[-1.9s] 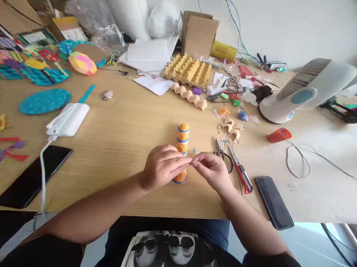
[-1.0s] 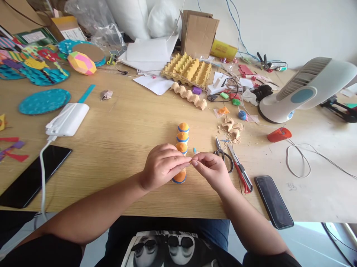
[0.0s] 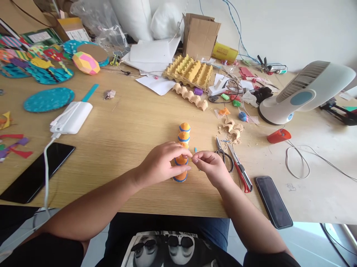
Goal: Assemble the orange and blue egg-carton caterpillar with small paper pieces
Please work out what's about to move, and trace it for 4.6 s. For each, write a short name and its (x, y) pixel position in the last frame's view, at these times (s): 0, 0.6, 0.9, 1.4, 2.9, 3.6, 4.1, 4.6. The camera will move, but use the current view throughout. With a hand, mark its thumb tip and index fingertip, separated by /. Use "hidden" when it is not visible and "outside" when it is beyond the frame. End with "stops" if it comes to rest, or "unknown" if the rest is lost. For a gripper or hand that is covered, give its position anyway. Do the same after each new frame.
left hand: (189, 165)/(191, 157) (189, 160)/(192, 157) (189, 160)/(191, 158) (189, 160)/(191, 157) (188, 161)/(190, 159) (188, 156)/(190, 154) stops
right hand: (192, 158)/(193, 161) (192, 158)/(192, 160) (194, 157)/(192, 159) (210, 151)/(208, 152) (205, 154)/(209, 139) (195, 161)/(195, 164) (201, 160)/(203, 164) (199, 159)/(201, 160)

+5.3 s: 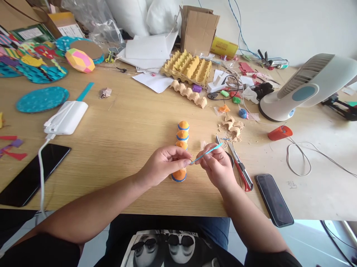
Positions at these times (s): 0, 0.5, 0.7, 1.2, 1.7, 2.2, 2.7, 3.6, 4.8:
light blue sculpting tool: (209, 152) (208, 152) (208, 152) (208, 152) (209, 152) (209, 147) (212, 145) hidden (193, 152)
small yellow clay piece: (192, 162) (192, 162) (192, 162) (192, 162) (192, 162) (190, 156) (185, 151) (192, 160) (190, 162)
left hand: (191, 162)/(190, 159) (191, 163)/(191, 160) (191, 162)/(191, 160) (191, 162)/(191, 159) (190, 161)/(191, 158) (189, 157)/(188, 157) (185, 148)/(183, 157) (190, 159)/(190, 158) (188, 160)/(192, 158)
right hand: (204, 154)/(205, 154) (204, 153)/(206, 153) (204, 153)/(206, 153) (204, 153)/(206, 152) (205, 153)/(207, 152) (207, 147)/(209, 147) (208, 147)/(210, 148) (210, 140)/(196, 144) (190, 163)/(188, 162)

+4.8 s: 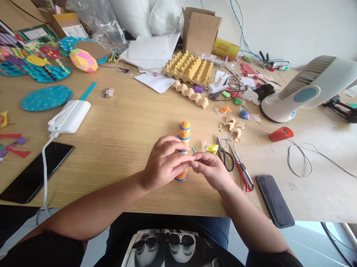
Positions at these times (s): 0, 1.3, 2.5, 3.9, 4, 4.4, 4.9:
right hand: (192, 163)/(189, 162) (194, 158)/(193, 165) (194, 157)/(191, 153) (191, 165)/(190, 166) (191, 163)/(191, 165) (193, 161)/(191, 166) (197, 155)/(197, 161)

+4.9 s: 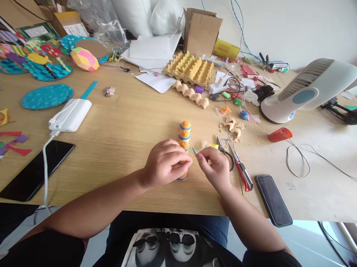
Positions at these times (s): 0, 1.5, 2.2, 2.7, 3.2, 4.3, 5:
left hand: (190, 161)/(191, 161) (190, 159)/(192, 158) (190, 160)/(194, 159) (192, 162)/(194, 156) (190, 158)/(192, 157) (194, 169)/(194, 158) (191, 165)/(194, 159)

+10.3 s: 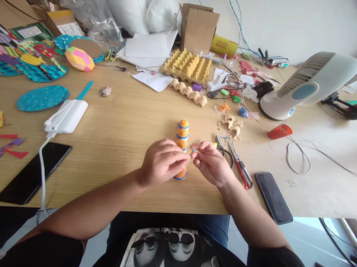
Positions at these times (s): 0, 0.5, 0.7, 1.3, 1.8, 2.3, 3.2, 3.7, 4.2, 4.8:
small yellow clay piece: (193, 155) (192, 157) (192, 156) (192, 154) (192, 153) (186, 151) (187, 157) stops
left hand: (186, 159)/(188, 159) (187, 160)/(191, 158) (186, 161)/(194, 155) (187, 161)/(190, 159) (184, 149)/(185, 150) (180, 141)/(180, 153) (192, 161)/(194, 152) (189, 156)/(193, 153) stops
right hand: (198, 156)/(201, 149) (196, 153)/(192, 153) (192, 160)/(191, 159) (197, 154)/(194, 157) (196, 148)/(193, 155) (191, 152)/(188, 154) (188, 157)/(187, 160) (193, 155)/(191, 167) (188, 157)/(187, 159) (188, 154)/(189, 160)

